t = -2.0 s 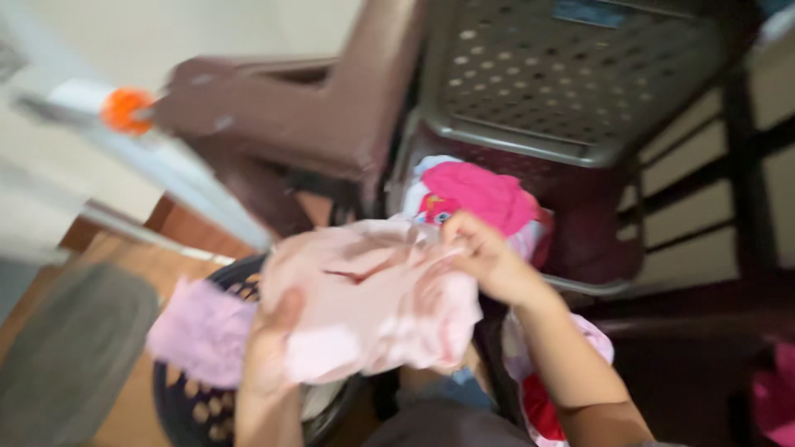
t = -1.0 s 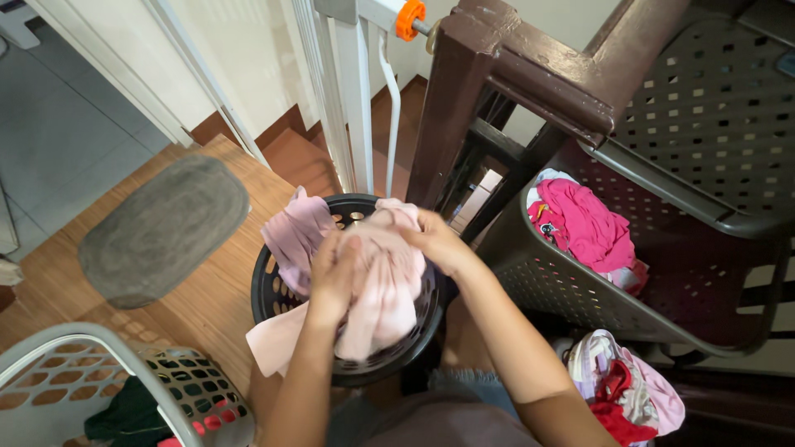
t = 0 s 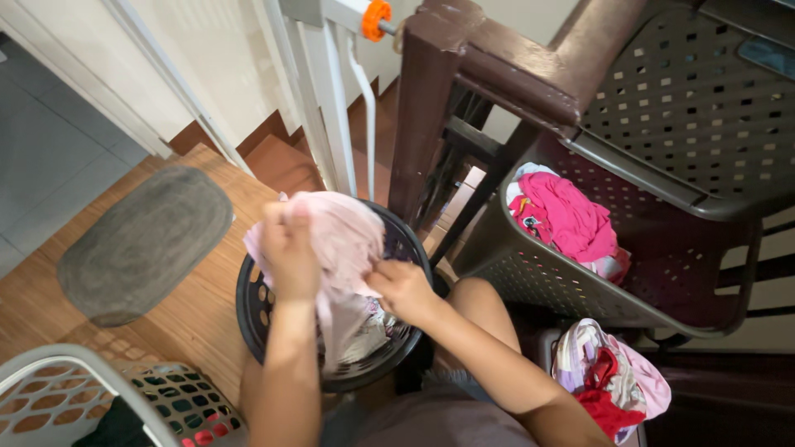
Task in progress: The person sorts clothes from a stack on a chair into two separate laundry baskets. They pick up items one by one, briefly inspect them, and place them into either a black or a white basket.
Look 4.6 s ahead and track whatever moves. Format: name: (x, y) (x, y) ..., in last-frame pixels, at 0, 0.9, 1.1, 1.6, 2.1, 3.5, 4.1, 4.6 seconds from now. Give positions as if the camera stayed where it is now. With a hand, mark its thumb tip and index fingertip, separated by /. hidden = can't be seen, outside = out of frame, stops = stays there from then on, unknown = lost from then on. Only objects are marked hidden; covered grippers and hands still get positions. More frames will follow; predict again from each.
pale pink garment: (335, 255) (401, 260) stops
plain hot pink garment: (569, 216) (575, 229) (561, 228) (565, 231) (416, 267) (338, 302) stops
pink cartoon-print garment: (529, 219) (529, 219) (529, 219) (529, 219) (532, 239) (287, 252) (342, 253) (340, 272)
white garment: hidden (569, 194) (569, 194) (569, 194) (569, 194) (536, 226) (582, 194) (640, 195)
left hand: (309, 207)/(306, 224) (594, 234)/(593, 222) (587, 221)/(585, 210) (590, 223)/(593, 193) (424, 277)/(414, 244) (279, 260)/(267, 252) (330, 263)/(320, 245) (324, 274)/(318, 263)
right hand: (377, 288)/(368, 278) (563, 251)/(563, 246) (578, 214)/(580, 214) (582, 223)/(577, 225) (539, 248)/(543, 231) (531, 209)/(538, 208) (639, 175)/(638, 159) (749, 156)/(636, 132)

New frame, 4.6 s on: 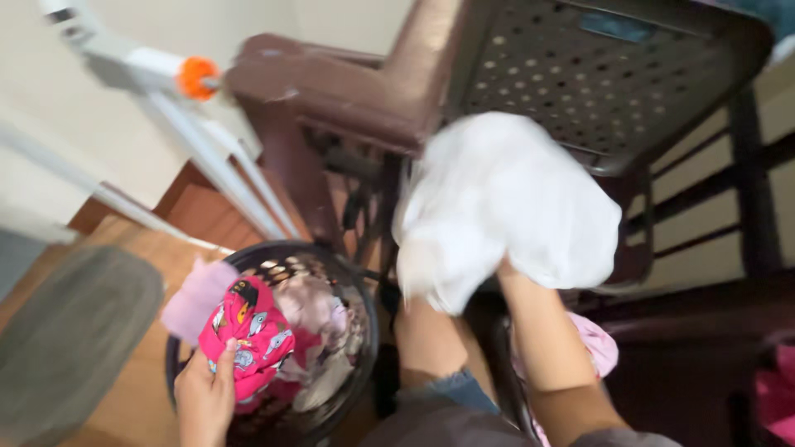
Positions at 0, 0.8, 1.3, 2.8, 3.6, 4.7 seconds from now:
pink cartoon-print garment: (247, 338) outside outside stops
white garment: (503, 205) (230, 344) (219, 340) (287, 295) stops
black garment: (435, 218) (435, 218) (435, 218) (453, 220) (454, 214) outside
left hand: (229, 345)/(223, 334) (184, 432)/(120, 413) (55, 372)/(76, 364) (438, 246)/(454, 234) (441, 228)/(437, 202) (470, 240)/(455, 225)
right hand: (553, 166)/(470, 155) (171, 318)/(161, 324) (238, 218)/(238, 226) (484, 200)/(480, 198) (470, 204)/(456, 192) outside

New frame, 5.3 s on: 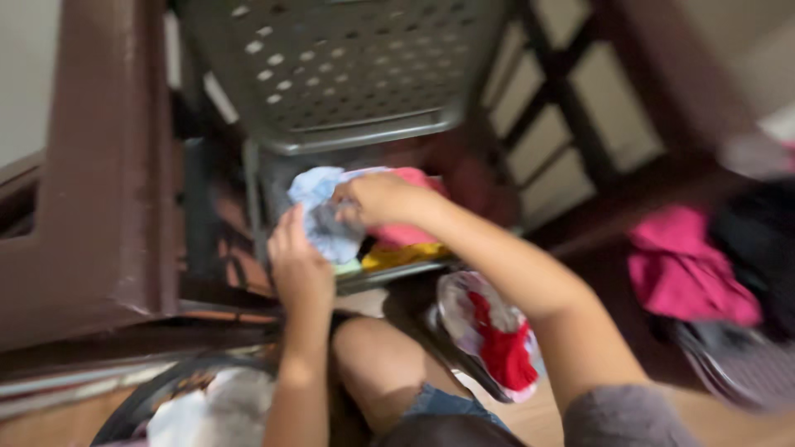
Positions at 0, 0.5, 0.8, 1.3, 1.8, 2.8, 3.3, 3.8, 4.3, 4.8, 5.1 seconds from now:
pale blue tie-dye garment: (328, 211) (313, 206) (301, 197) (307, 216) (315, 219) outside outside outside outside stops
coral garment: (410, 205) (410, 205) (410, 205) (405, 196) (386, 142) outside outside stops
left hand: (309, 241)/(301, 203) (331, 237)/(270, 205) (288, 224)/(263, 209) (289, 224)/(263, 211) (290, 241)/(262, 223) unknown
right hand: (346, 221)/(341, 202) (325, 194)/(308, 187) (342, 170)/(329, 161) (401, 187)/(399, 180) (392, 98)/(374, 93) outside unknown

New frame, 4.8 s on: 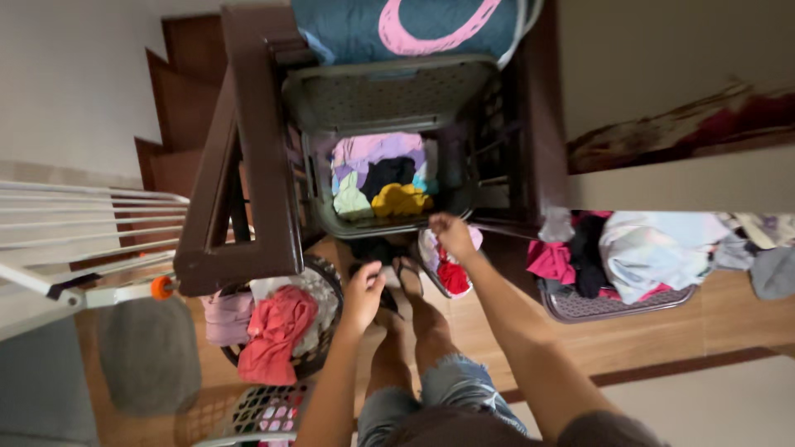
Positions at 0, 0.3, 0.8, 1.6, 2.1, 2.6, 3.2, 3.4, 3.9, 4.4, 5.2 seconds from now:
mustard yellow garment: (400, 200) (400, 200) (400, 194) (376, 176) (349, 232) (346, 235) (369, 239) (406, 249) (460, 273) (425, 276) (340, 211)
black garment: (389, 175) (389, 175) (389, 175) (389, 175) (394, 180) (388, 201) (454, 212) (536, 246) outside (709, 251) (656, 247)
purple garment: (352, 171) (352, 171) (352, 171) (352, 171) (352, 171) (352, 171) (352, 171) (352, 171) (352, 171) (352, 171) (384, 163)
left hand: (383, 278)/(378, 265) (374, 225)/(369, 216) (375, 210)/(374, 200) (380, 199)/(380, 190) (345, 256)/(338, 242) (346, 259)/(343, 245) (366, 264)/(359, 242) (397, 271)/(393, 245) (453, 290)/(448, 262) (419, 289)/(414, 264) (342, 229)/(336, 223)
right hand: (432, 227)/(431, 222) (420, 201)/(422, 189) (402, 192)/(399, 169) (408, 191)/(402, 188) (414, 199)/(410, 197) (399, 197)/(399, 197) (469, 217)/(468, 205) (561, 262)/(560, 241) outside (646, 287)/(682, 272) (392, 190)/(401, 170)

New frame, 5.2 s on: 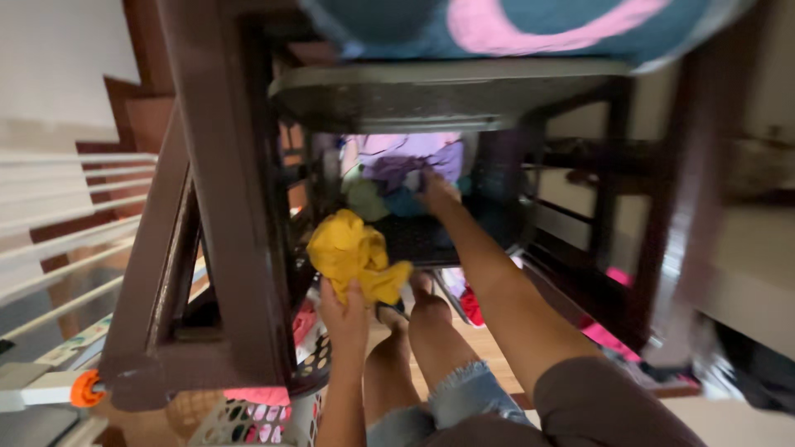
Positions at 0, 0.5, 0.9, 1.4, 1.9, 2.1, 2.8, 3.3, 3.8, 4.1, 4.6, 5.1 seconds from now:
mustard yellow garment: (352, 255) (371, 257) (382, 238) (390, 290) (383, 256) (373, 244) (285, 322) outside outside outside outside outside
bright blue garment: (404, 202) (419, 212) (468, 281) (756, 418) outside (775, 321) stops
purple garment: (410, 169) (396, 172) (457, 245) (576, 387) outside outside outside outside outside outside (264, 411) (264, 411)
light lilac garment: (407, 145) (413, 168) (419, 192) (476, 237) (478, 259) (469, 276) (319, 343) (220, 393) (269, 359) stops
left hand: (354, 281)/(345, 269) (359, 277)/(347, 249) (444, 280)/(435, 264) (498, 380)/(490, 348) outside/(533, 414) outside/(521, 443) outside outside outside outside outside (385, 381)/(381, 362)
right hand: (414, 196)/(428, 169) (419, 198)/(421, 179) (485, 289)/(465, 261) outside (783, 330)/outside (750, 399)/(743, 381) outside outside outside outside outside/(247, 441) (460, 319)/(454, 313)

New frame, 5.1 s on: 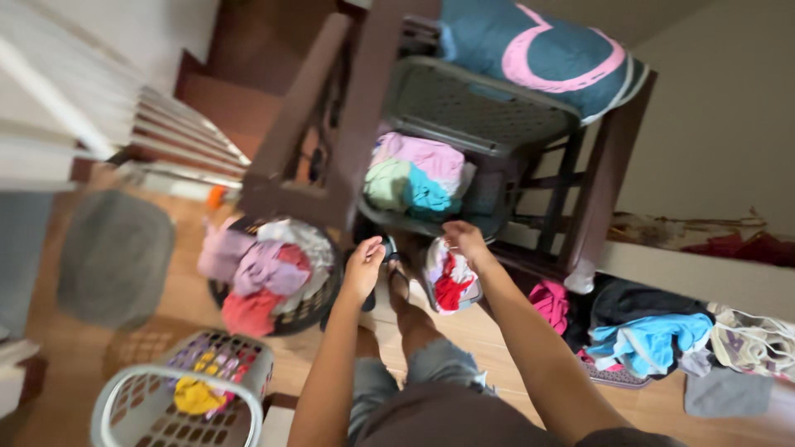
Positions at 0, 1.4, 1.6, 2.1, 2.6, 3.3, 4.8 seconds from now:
bunch of pink, teal and pale green clothes: (414, 174) (414, 174) (412, 171) (416, 169) (428, 213) (282, 322) (359, 236)
left hand: (382, 247)/(380, 238) (401, 193)/(398, 184) (399, 194)/(396, 186) (402, 195)/(398, 192) (399, 225)/(409, 227) (235, 348)/(250, 346) (415, 207)/(415, 195)
right hand: (446, 225)/(441, 224) (404, 175)/(405, 170) (420, 159)/(421, 154) (415, 179)/(414, 169) (401, 262)/(400, 250) (312, 295)/(305, 281) (457, 214)/(456, 207)

